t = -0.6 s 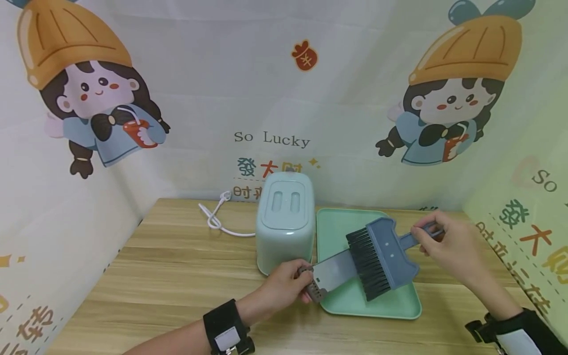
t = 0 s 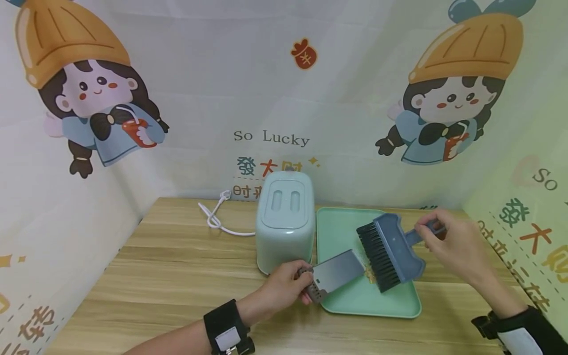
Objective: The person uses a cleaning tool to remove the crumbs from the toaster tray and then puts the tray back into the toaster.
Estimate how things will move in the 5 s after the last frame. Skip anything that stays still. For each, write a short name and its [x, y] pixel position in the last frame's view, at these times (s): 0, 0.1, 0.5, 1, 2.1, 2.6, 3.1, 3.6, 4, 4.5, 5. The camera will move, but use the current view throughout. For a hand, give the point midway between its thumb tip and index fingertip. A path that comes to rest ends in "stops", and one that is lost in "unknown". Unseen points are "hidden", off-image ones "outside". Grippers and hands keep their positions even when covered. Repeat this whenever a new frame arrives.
blue hand brush with black bristles: [397, 249] [394, 245] [392, 247] [402, 240] [387, 243] [407, 264] [391, 247] [408, 246] [391, 253] [396, 243] [395, 258]
right hand: [401, 223] [402, 220] [402, 220] [415, 217] [407, 221] [423, 236] [408, 224] [422, 223] [400, 225] [403, 220] [401, 229]

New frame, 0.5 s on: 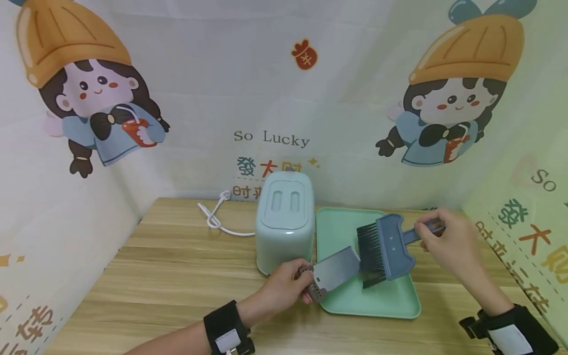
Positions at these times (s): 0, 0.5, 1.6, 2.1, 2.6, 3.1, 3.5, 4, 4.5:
blue hand brush with black bristles: [392, 248] [402, 241] [387, 243] [407, 264] [391, 248] [408, 247] [391, 253] [396, 243] [395, 258]
right hand: [402, 221] [415, 218] [407, 221] [423, 236] [408, 224] [422, 224] [400, 226] [403, 221] [401, 229]

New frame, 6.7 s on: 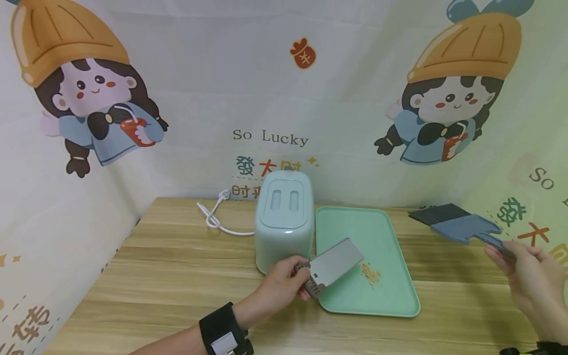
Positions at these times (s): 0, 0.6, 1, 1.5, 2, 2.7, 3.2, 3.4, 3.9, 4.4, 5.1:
blue hand brush with black bristles: [461, 227] [461, 235] [453, 242] [449, 246] [449, 250] [446, 253] stops
metal crumb tray with gray handle: [333, 264] [334, 264] [333, 264] [333, 264] [333, 264] [332, 265] [332, 263] [333, 260] [336, 257] [340, 257] [350, 272]
left hand: [303, 262] [303, 265] [304, 264] [304, 264] [304, 264] [303, 265] [302, 264] [304, 262] [309, 262] [314, 265] [272, 203]
right hand: [478, 233] [464, 243] [457, 249] [450, 258] [449, 264] [442, 272] [439, 262] [409, 250] [338, 261] [332, 264] [344, 277]

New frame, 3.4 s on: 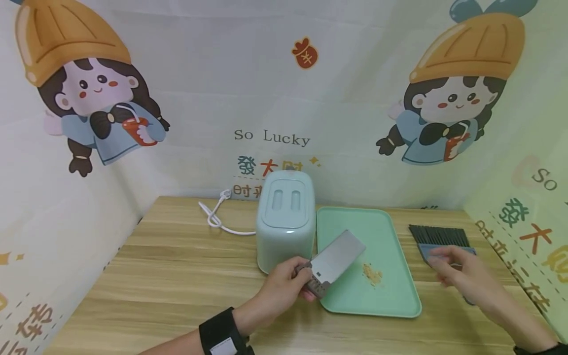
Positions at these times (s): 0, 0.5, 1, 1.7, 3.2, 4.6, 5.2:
metal crumb tray with gray handle: [335, 260] [337, 257] [341, 257] [351, 272] [283, 315] [281, 299] [281, 297]
left hand: [305, 262] [310, 262] [316, 265] [274, 203] unknown
right hand: [411, 251] [339, 261] [333, 264] [345, 278] [289, 321] [283, 291] [286, 285]

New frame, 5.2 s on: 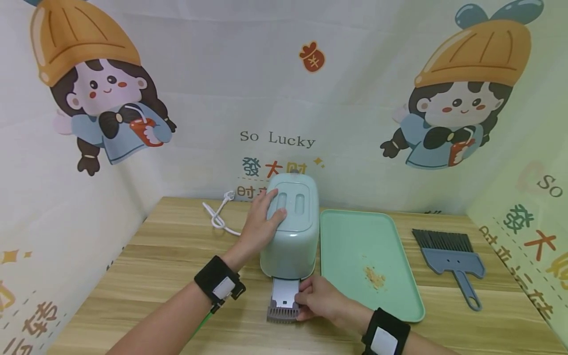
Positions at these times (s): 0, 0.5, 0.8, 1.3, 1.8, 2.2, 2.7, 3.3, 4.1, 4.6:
metal crumb tray with gray handle: [284, 298] [284, 294] [284, 293] [283, 291] [283, 291] [283, 290] [284, 286] [284, 284] [283, 281] hidden
left hand: [275, 196] [275, 197] [274, 196] [258, 215] [262, 261] [264, 261] [262, 257] stops
right hand: [289, 286] [294, 279] [293, 278] [300, 274] [299, 266] [298, 263] [299, 258] stops

